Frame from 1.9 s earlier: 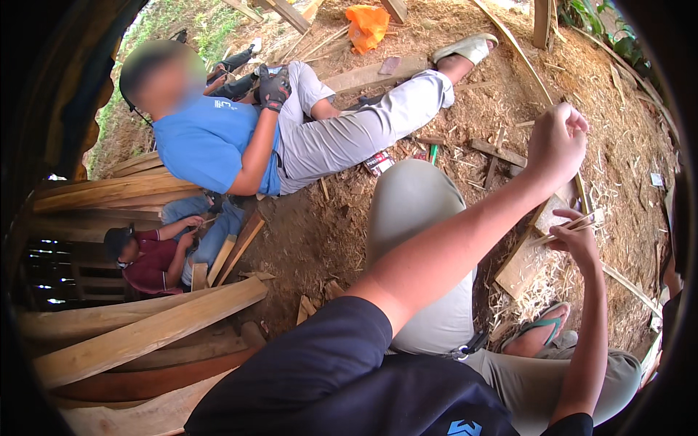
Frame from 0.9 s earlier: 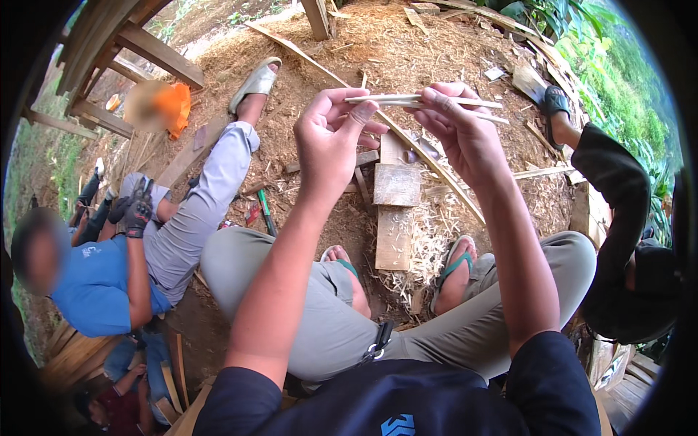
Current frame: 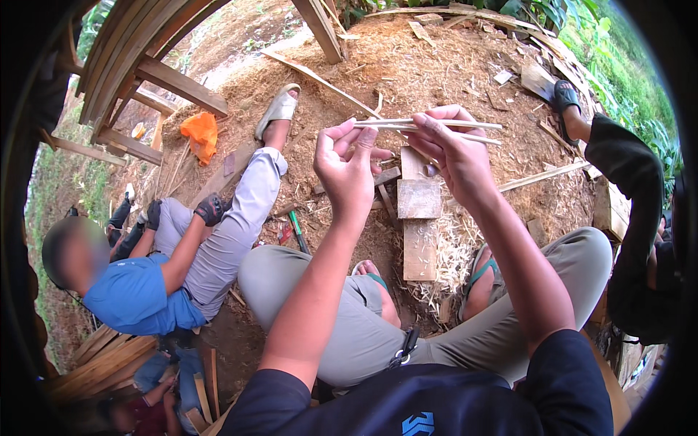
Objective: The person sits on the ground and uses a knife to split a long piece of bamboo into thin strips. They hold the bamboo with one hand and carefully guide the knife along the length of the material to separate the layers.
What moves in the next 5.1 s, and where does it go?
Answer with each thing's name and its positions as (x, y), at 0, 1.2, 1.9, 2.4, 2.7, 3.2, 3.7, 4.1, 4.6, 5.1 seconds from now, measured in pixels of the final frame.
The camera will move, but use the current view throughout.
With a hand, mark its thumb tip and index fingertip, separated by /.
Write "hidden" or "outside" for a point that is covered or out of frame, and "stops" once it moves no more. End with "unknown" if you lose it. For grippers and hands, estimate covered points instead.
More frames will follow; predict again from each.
pair of thin bamboo sticks: (426, 126) (423, 127) (444, 111) (455, 110) (461, 117) (463, 122) (384, 138) (379, 133) (395, 130) (390, 139)
left hand: (371, 126)/(355, 125) (363, 127)/(349, 120) (377, 135)/(370, 132) (389, 136)/(385, 133) (424, 165)/(428, 172) (404, 144)/(411, 154) (360, 121)/(354, 115) (384, 128)/(388, 125) (409, 144)/(398, 134) (400, 141)/(399, 134)
right hand: (426, 116)/(430, 115) (422, 115)/(425, 113) (443, 97)/(443, 93) (444, 97)/(449, 93) (441, 117)/(448, 112) (490, 107)/(485, 103) (426, 158)/(420, 152) (413, 175)/(411, 177) (412, 177)/(414, 177) (408, 186)/(417, 178)

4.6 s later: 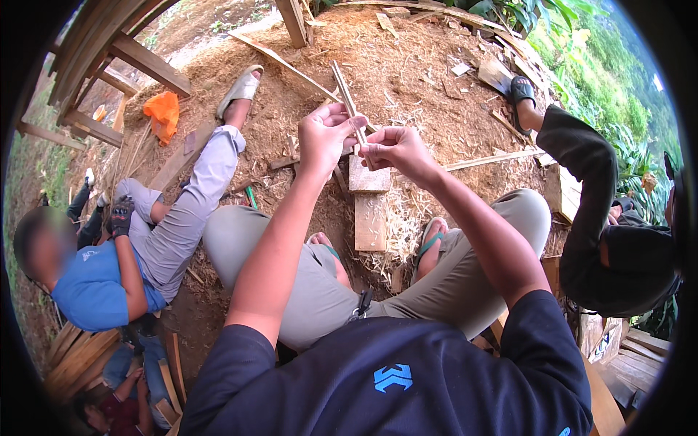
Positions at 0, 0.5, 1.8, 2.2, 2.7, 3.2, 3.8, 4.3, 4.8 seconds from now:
pair of thin bamboo sticks: (350, 106) (345, 114) (354, 121) (378, 115) (330, 104) (321, 101) (285, 105) (297, 80) (289, 92)
left hand: (362, 117)/(352, 110) (353, 116)/(353, 110) (360, 117)/(356, 109) (372, 118)/(369, 115) (305, 90)/(317, 76) (307, 91)/(329, 76) (244, 97)/(271, 72) (279, 81)/(312, 73) (283, 86)/(283, 84)
right hand: (363, 147)/(365, 148) (359, 155)/(368, 149) (361, 156)/(354, 155) (369, 127)/(365, 127) (334, 104)/(324, 99) (339, 96)/(331, 96) (297, 130)/(289, 110) (321, 102)/(319, 107) (334, 103)/(336, 98)

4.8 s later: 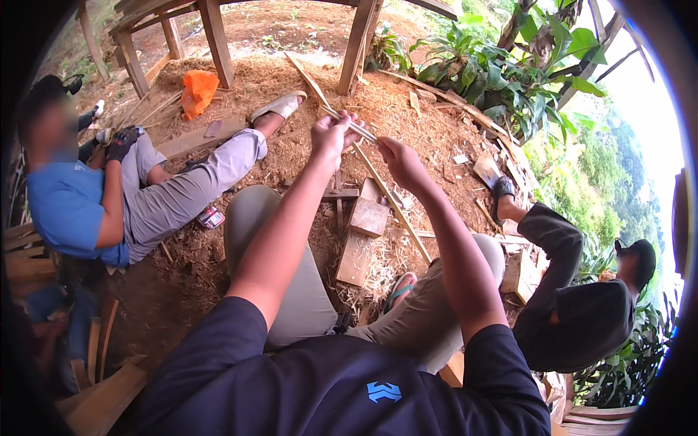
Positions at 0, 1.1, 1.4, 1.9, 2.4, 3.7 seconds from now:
pair of thin bamboo sticks: (350, 124) (345, 125) (347, 138) (356, 148) (360, 151) (364, 157)
left hand: (348, 117)/(348, 116) (329, 117)/(324, 114) (352, 134)/(347, 130) (361, 146)/(359, 141) (361, 149)/(365, 149) (364, 156)/(368, 152)
right hand: (380, 146)/(379, 144) (384, 139)/(381, 134) (360, 161)/(365, 158) (356, 160)/(359, 162) (361, 164)/(364, 161) (358, 170)/(353, 181)

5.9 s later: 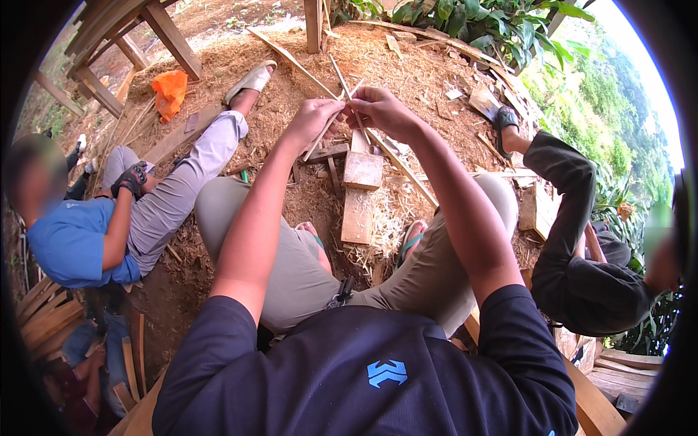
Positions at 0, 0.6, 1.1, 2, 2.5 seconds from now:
left hand: (341, 101)/(346, 112) (339, 109)/(339, 109) (339, 107)/(341, 104) (335, 99)/(337, 97) (335, 106)/(336, 99)

